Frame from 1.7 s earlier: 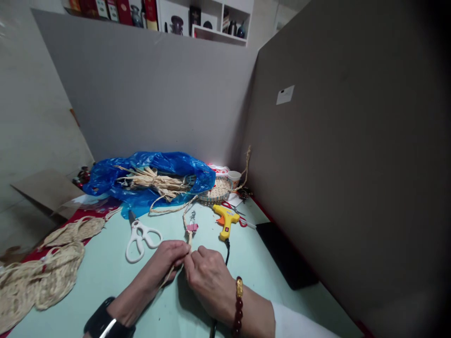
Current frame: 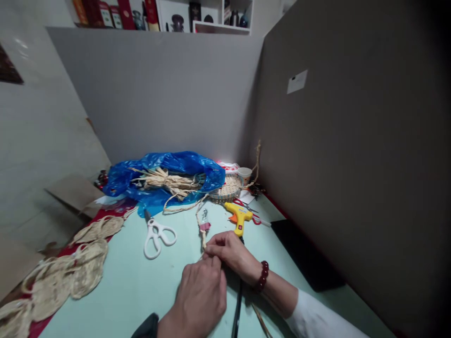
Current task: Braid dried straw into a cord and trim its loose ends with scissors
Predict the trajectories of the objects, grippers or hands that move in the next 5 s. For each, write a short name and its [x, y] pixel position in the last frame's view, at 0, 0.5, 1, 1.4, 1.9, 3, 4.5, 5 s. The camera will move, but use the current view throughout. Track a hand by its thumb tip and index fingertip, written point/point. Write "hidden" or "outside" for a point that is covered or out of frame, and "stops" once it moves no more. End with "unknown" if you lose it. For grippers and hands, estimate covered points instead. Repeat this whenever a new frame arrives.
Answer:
left hand: [218, 271]/[221, 270] [210, 245]/[210, 243] [208, 248]/[207, 249] [207, 250]/[204, 247] [206, 252]/[205, 255] [210, 262]/[213, 272] [209, 251]/[209, 251] [206, 247]/[208, 252]
right hand: [206, 250]/[204, 255] [204, 245]/[204, 255] [210, 251]/[204, 248] [214, 253]/[213, 255] [207, 283]/[199, 277] [206, 252]/[203, 258] [207, 263]/[206, 266] [202, 264]/[200, 271]

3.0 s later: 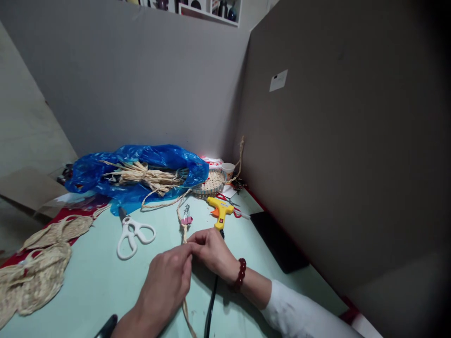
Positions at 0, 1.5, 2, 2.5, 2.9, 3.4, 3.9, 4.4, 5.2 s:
braided straw cord: [185, 235] [184, 237] [185, 236] [180, 237] [179, 239] [185, 241] [185, 237] [179, 238] [173, 234]
left hand: [192, 257]/[195, 266] [192, 246]/[191, 247] [189, 242]/[191, 248] [183, 243]/[177, 256] [186, 246]/[178, 250] [189, 252]/[185, 255] [188, 246]/[181, 258] [181, 241]/[180, 252] [166, 245]/[166, 259]
right hand: [188, 248]/[185, 253] [188, 258]/[188, 262] [184, 260]/[181, 267] [188, 264]/[182, 265] [194, 249]/[181, 248] [192, 249]/[183, 255] [187, 248]/[184, 254] [188, 233]/[188, 244] [179, 212]/[180, 214]

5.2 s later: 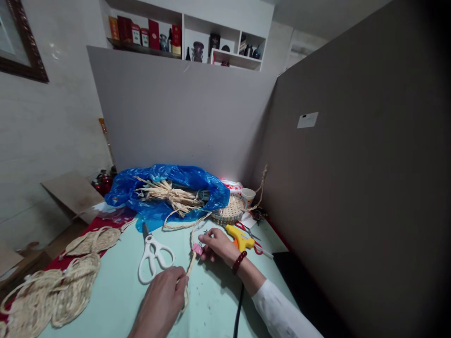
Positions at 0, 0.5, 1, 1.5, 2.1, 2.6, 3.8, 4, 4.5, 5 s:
braided straw cord: [191, 264] [192, 264] [196, 258] [191, 247] [195, 224] stops
pink binder clip: [198, 249] [199, 249] [202, 246] [201, 237] [207, 225] [211, 225] [194, 234] [194, 234] [193, 236] [192, 238]
left hand: [184, 275]/[183, 292] [184, 273]/[186, 290] [186, 269]/[188, 284] [182, 256]/[180, 267] [189, 239]/[185, 235] [186, 235]/[183, 231] [190, 232]/[187, 241] [190, 234]/[188, 239] [191, 238]/[187, 240] [191, 240]/[189, 237]
right hand: [197, 238]/[197, 240] [198, 238]/[197, 238] [201, 235]/[201, 234] [205, 229]/[201, 229] [208, 219]/[205, 220] [214, 220]/[210, 221] [198, 228]/[193, 234] [198, 228]/[192, 234] [198, 231]/[193, 240] [197, 232]/[192, 239]

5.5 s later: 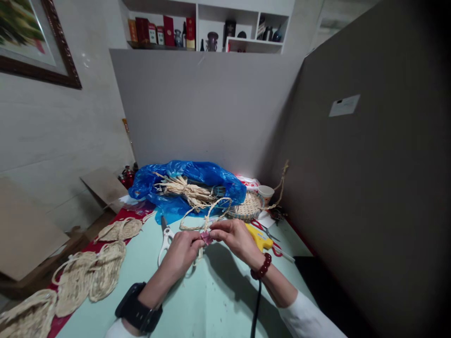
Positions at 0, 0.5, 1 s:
braided straw cord: [206, 222] [206, 223] [206, 233]
pink binder clip: [206, 238] [205, 237] [204, 255]
left hand: [210, 243]/[208, 236] [208, 242]/[206, 241] [205, 245]/[203, 250]
right hand: [210, 231]/[208, 239] [210, 235]/[209, 223] [205, 257]/[208, 248]

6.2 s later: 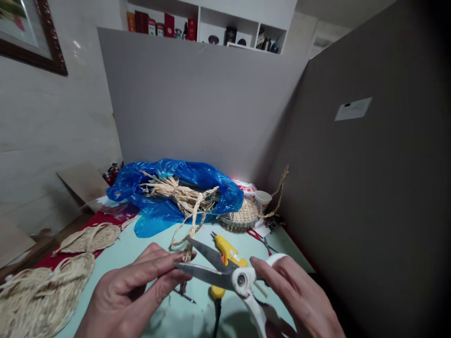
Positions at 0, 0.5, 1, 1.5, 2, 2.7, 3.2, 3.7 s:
braided straw cord: [192, 230] [191, 234] [192, 237] [194, 236] [202, 242] [215, 267] [237, 285] [235, 294]
white-handled scissors: [242, 281] [239, 285] [232, 280] [230, 276] [230, 275] [256, 263] [258, 266] [250, 264]
left hand: [184, 271]/[183, 260] [186, 276]/[186, 267] [184, 270]/[186, 271] [188, 263]/[190, 261] [193, 268]/[195, 261] unknown
right hand: [268, 303]/[253, 261] [268, 296]/[250, 260] [259, 288]/[244, 262] [254, 288]/[239, 263] [256, 289]/[239, 263] [240, 284]/[243, 280] [235, 303]/[242, 269] [229, 308]/[241, 264]

